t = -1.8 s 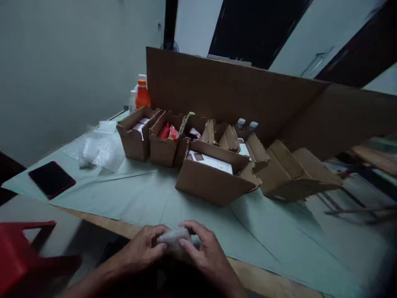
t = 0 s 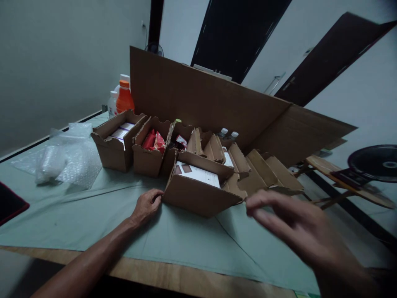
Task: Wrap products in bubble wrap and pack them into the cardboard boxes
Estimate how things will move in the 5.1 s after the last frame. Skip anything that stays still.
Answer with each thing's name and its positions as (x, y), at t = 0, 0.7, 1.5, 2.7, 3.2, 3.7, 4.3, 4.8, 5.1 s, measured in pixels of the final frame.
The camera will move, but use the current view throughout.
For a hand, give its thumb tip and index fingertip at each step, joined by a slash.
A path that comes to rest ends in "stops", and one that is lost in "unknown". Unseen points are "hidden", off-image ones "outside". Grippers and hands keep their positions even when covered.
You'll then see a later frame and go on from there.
cardboard box with white carton: (202, 186) (202, 186) (164, 218) (210, 228) (243, 240) (287, 234) (270, 206) (268, 193) (262, 181)
left hand: (160, 196)/(165, 196) (163, 194)/(160, 182) (133, 240)/(127, 216) (163, 238)/(161, 211) (191, 235)/(194, 211) (192, 224)/(198, 217) (193, 225)/(200, 220) stops
right hand: (246, 210)/(243, 211) (257, 231)/(251, 218) (195, 241)/(197, 223) (224, 269)/(230, 244) (244, 263)/(258, 239) (270, 247)/(316, 258) (252, 218)/(299, 232) (235, 218)/(249, 209) (231, 203)/(242, 192)

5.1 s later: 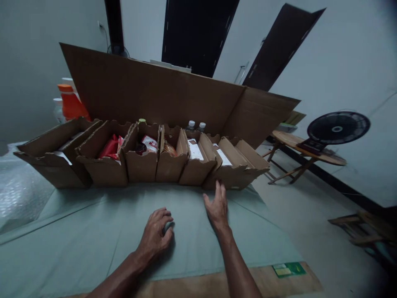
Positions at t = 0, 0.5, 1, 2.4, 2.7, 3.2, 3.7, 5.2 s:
cardboard box with white carton: (226, 166) (215, 160) stops
cardboard box with white carton: (197, 158) (197, 158) (195, 167) (144, 229) (158, 194) (159, 190) (159, 187) (159, 187)
flat bubble wrap sheet: (19, 195) (19, 195) (19, 195) (19, 195) (19, 195) (19, 195) (19, 195) outside
left hand: (167, 229)/(174, 223) (168, 229)/(175, 222) (164, 216)/(169, 211) (100, 266)/(98, 237) (126, 215)/(119, 188) (54, 234)/(54, 213) outside outside
right hand: (205, 194)/(215, 181) (208, 182)/(211, 172) (203, 180)/(200, 178) (172, 247)/(175, 235) (174, 209)/(180, 199) unknown

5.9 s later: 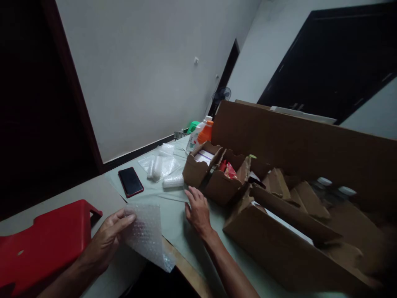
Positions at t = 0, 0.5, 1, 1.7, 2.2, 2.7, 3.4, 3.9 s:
flat bubble wrap sheet: (147, 233) (153, 195) (169, 176) stops
long curled bubble wrap strip: (173, 181) (202, 210) (219, 248) (226, 264) (211, 263) (248, 296) outside (244, 293)
left hand: (136, 214)/(138, 213) (156, 168)/(155, 168) (197, 217)/(191, 195) (215, 247)/(209, 246) (203, 244)/(198, 248) (199, 238)/(197, 226) (210, 266)/(215, 259) (196, 244)/(194, 246)
right hand: (189, 203)/(183, 191) (208, 206)/(203, 204) (237, 248)/(226, 243) outside (257, 282)/(247, 274) outside outside outside

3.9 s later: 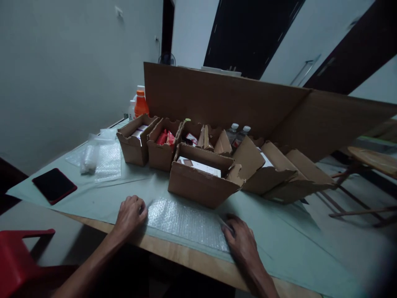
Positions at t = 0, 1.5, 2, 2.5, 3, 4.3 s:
long curled bubble wrap strip: (186, 223) (149, 195) (143, 203) (144, 210) (143, 209) (173, 223)
left hand: (143, 209)/(143, 212) (141, 212)/(141, 191) (133, 225)/(139, 214) (129, 229)/(138, 219) (133, 224)/(139, 211) (158, 215)/(164, 206)
right hand: (225, 226)/(224, 225) (161, 234)/(153, 219) (156, 222)/(151, 215) (152, 227)/(145, 223) (150, 224)/(146, 216) (184, 222)/(184, 218)

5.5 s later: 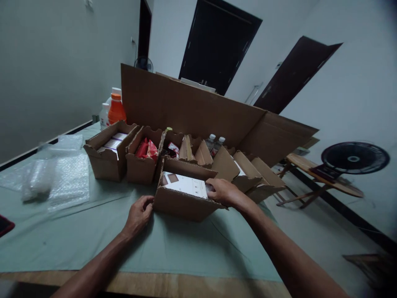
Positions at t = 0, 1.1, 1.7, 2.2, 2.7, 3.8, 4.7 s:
cardboard box with white carton: (186, 192) (154, 201) (179, 217) (195, 224) (238, 208) (222, 189) (219, 171)
long curled bubble wrap strip: (210, 190) (189, 200) (204, 220) (218, 233) hidden hidden hidden
left hand: (152, 204)/(156, 201) (128, 231)/(113, 205) (145, 234)/(135, 213) (158, 234)/(149, 213) (177, 226)/(183, 214) (180, 229)/(186, 219) (180, 228)/(186, 218)
right hand: (211, 191)/(206, 187) (191, 223)/(192, 199) (202, 248)/(211, 219) (213, 261)/(227, 214) (233, 226)/(271, 223) (212, 198)/(247, 203) (205, 199)/(212, 189)

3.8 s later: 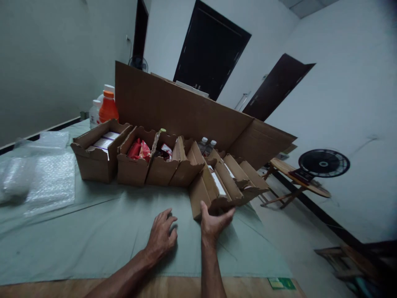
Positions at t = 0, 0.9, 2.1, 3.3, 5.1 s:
cardboard box with white carton: (213, 190) (209, 173) (207, 166) stops
cardboard box with snack bag: (187, 163) (187, 163) (187, 168) (193, 242) (177, 174)
left hand: (171, 231)/(178, 221) (171, 229)/(177, 219) (166, 215)/(170, 207) (152, 266)/(136, 236) (154, 262)/(158, 251)
right hand: (203, 199)/(235, 203) (196, 200)/(203, 190) (194, 180)/(190, 177) unknown

